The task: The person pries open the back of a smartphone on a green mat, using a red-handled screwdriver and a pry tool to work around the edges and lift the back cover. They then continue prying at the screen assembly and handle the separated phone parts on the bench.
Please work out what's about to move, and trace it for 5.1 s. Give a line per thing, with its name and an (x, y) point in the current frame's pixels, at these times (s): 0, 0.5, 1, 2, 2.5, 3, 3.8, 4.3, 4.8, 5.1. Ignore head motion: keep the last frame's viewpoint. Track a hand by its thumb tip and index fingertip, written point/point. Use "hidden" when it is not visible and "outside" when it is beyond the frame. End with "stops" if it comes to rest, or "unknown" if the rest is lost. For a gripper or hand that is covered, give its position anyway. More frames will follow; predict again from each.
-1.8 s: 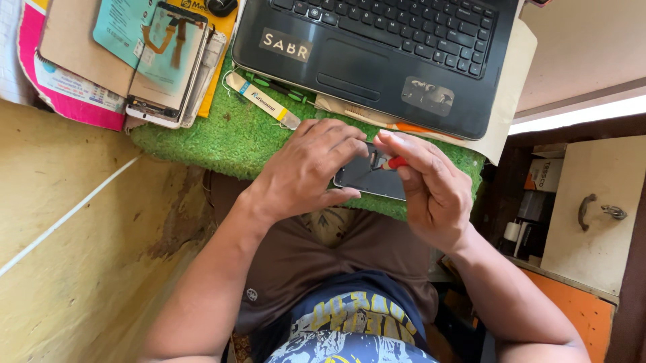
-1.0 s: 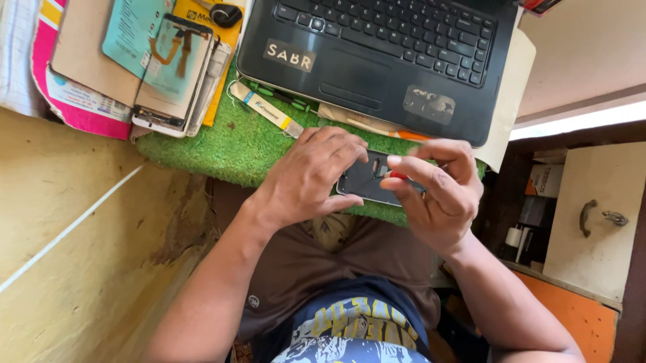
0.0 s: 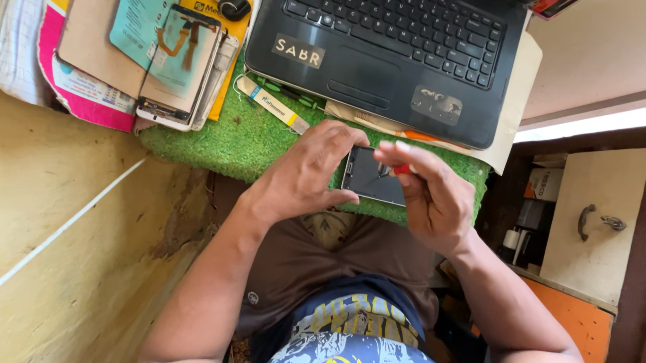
red-handled screwdriver: (400, 169) (396, 172) (422, 160) (488, 158) (495, 159) (426, 103) (413, 174) (434, 210) (442, 201) (441, 197)
left hand: (356, 200)/(364, 139) (356, 200)/(366, 141) (356, 204)/(365, 155) (370, 175)/(373, 162) (343, 124)/(327, 127) (338, 123)/(337, 121) (386, 160)/(382, 157) (399, 190)/(398, 191) (383, 123)/(379, 119) (399, 117)/(398, 116)
right hand: (402, 172)/(402, 155) (390, 172)/(399, 159) (408, 163)/(433, 132) (475, 153)/(487, 125) (485, 153)/(497, 121) (409, 105)/(411, 98) (398, 171)/(406, 161) (408, 189)/(418, 186) (415, 198)/(422, 189) (415, 200)/(426, 182)

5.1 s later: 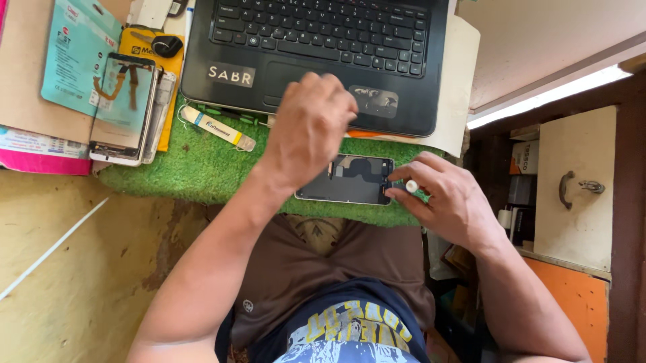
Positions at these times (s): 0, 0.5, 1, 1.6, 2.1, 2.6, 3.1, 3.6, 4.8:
opened black smartphone with silver rim: (344, 179) (344, 179) (351, 175) (355, 194) (348, 214) (343, 202) (339, 204) stops
red-handled screwdriver: (412, 188) (404, 179) (410, 175) (432, 173) (417, 181) (438, 147) (388, 157) (383, 156) (356, 159)
left hand: (353, 117)/(352, 116) (357, 152)/(360, 146) (340, 149)/(335, 133) (350, 177)/(341, 168) (350, 200)/(350, 197) (341, 178)/(362, 161) (341, 179)/(362, 161) (340, 180)/(363, 163) (344, 178)/(356, 170)
right hand: (387, 195)/(395, 176) (373, 219)/(390, 152) (378, 205)/(392, 148) (391, 171)/(388, 164) (376, 184)/(375, 175) (424, 160)/(431, 102) (388, 159)/(398, 138) (382, 157)/(389, 135) (349, 162)/(344, 138)

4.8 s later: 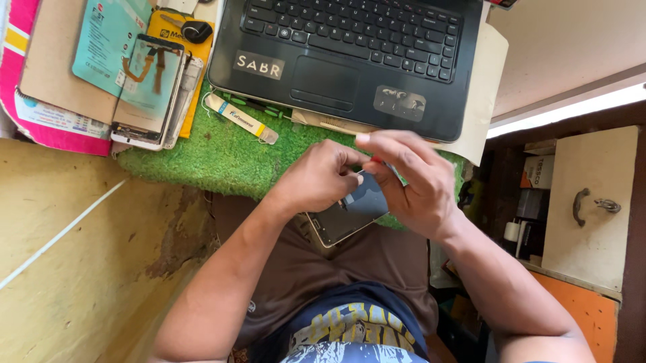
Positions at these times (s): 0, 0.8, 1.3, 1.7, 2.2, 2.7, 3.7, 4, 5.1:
opened black smartphone with silver rim: (352, 204) (358, 205) (358, 206) (356, 205) (357, 203) (356, 202) (345, 189) stops
red-handled screwdriver: (376, 160) (428, 140) (422, 144) (408, 148) (433, 153) (428, 160) (432, 164) (428, 160) (419, 167)
left hand: (358, 180)/(370, 172) (360, 180)/(378, 163) (361, 180)/(377, 163) (358, 180)/(377, 165) (356, 178)/(374, 162) (357, 178)/(374, 160) (340, 167)/(348, 143) stops
right hand: (368, 163)/(367, 139) (417, 140)/(436, 106) (410, 145)/(429, 115) (408, 149)/(413, 123) (421, 155)/(441, 122) (418, 162)/(436, 133) (427, 166)/(450, 134) (423, 162)/(444, 131) (413, 165)/(427, 143)

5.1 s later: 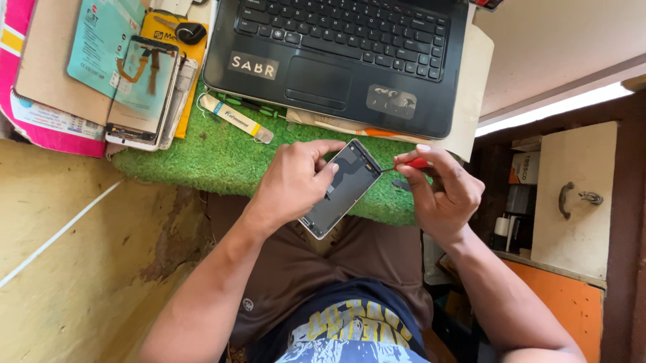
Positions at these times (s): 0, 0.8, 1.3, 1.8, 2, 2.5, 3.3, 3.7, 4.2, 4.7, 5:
opened black smartphone with silver rim: (337, 189) (339, 187) (338, 188) (339, 187) (338, 186) (345, 174) (345, 175) (344, 175) (345, 172) (350, 164) (350, 164)
red-handled screwdriver: (411, 164) (405, 176) (398, 184) (389, 187) (390, 186) (404, 173) (399, 173) (386, 178) (405, 174) (415, 160) (415, 162)
left hand: (335, 167)/(342, 143) (335, 165)/(344, 142) (336, 166)/(344, 143) (335, 165)/(344, 142) (335, 163)/(344, 139) (336, 155)/(340, 127) (341, 158)/(345, 125) (339, 159)/(345, 126) (338, 158)/(344, 132) (356, 175)/(342, 146) (354, 175)/(340, 148)
right hand: (405, 163)/(418, 141) (400, 179)/(418, 149) (388, 186)/(407, 163) (390, 187)/(392, 177) (383, 188)/(396, 177) (399, 176)/(420, 149) (381, 175)/(408, 156) (392, 180)/(389, 171) (398, 176)/(419, 153) (409, 161)/(430, 137) (410, 161)/(429, 138)

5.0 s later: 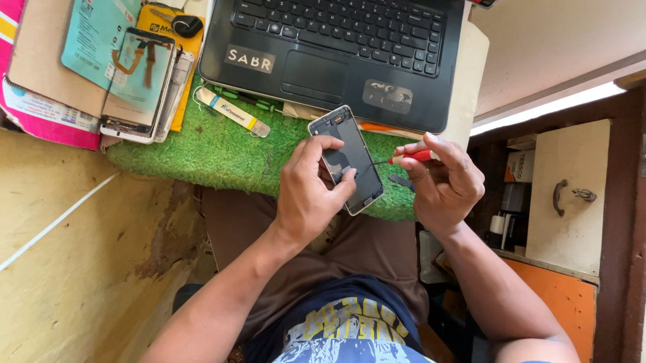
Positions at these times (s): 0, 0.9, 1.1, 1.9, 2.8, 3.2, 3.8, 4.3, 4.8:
opened black smartphone with silver rim: (346, 160) (348, 158) (347, 158) (346, 158) (345, 160) (322, 164) stops
red-handled screwdriver: (411, 158) (417, 158) (415, 158) (407, 161) (394, 170) (411, 169) (406, 168) (402, 170) (394, 180)
left hand: (351, 171)/(337, 144) (352, 170)/(341, 141) (351, 170)/(340, 141) (350, 171)/(339, 141) (350, 171)/(338, 147) (335, 177)/(312, 168) stops
right hand: (406, 158)/(425, 135) (413, 157)/(432, 134) (411, 158)/(430, 137) (408, 161)/(418, 144) (397, 171)/(402, 156) (415, 168)/(426, 143) (409, 168)/(417, 144) (405, 169)/(413, 149) (392, 180)/(406, 170)

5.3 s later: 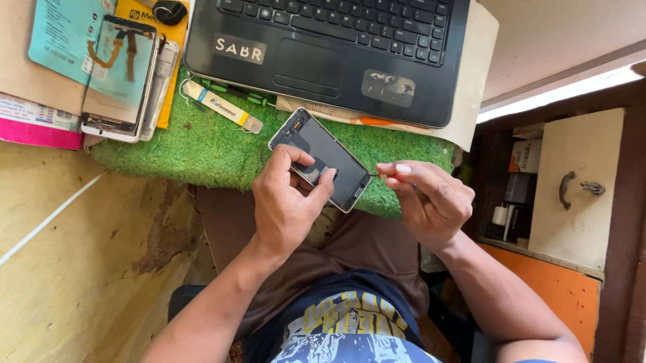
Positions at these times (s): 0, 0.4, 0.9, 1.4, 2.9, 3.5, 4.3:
opened black smartphone with silver rim: (320, 160) (321, 157) (321, 158) (320, 158) (313, 143) (314, 146) (317, 139)
red-handled screwdriver: (391, 174) (403, 183) (395, 182) (383, 196) (384, 186) (385, 208) (396, 177)
left hand: (333, 172)/(309, 164) (334, 169)/(310, 160) (333, 170)/(310, 161) (334, 170)/(310, 160) (330, 157)/(303, 173) (329, 161)/(301, 177) (310, 150)/(310, 153)
right hand: (392, 175)/(397, 165) (397, 182)/(414, 165) (390, 182)/(408, 171) (384, 191)/(391, 188) (382, 187)/(395, 175) (375, 208)/(380, 207) (389, 180)/(410, 158)

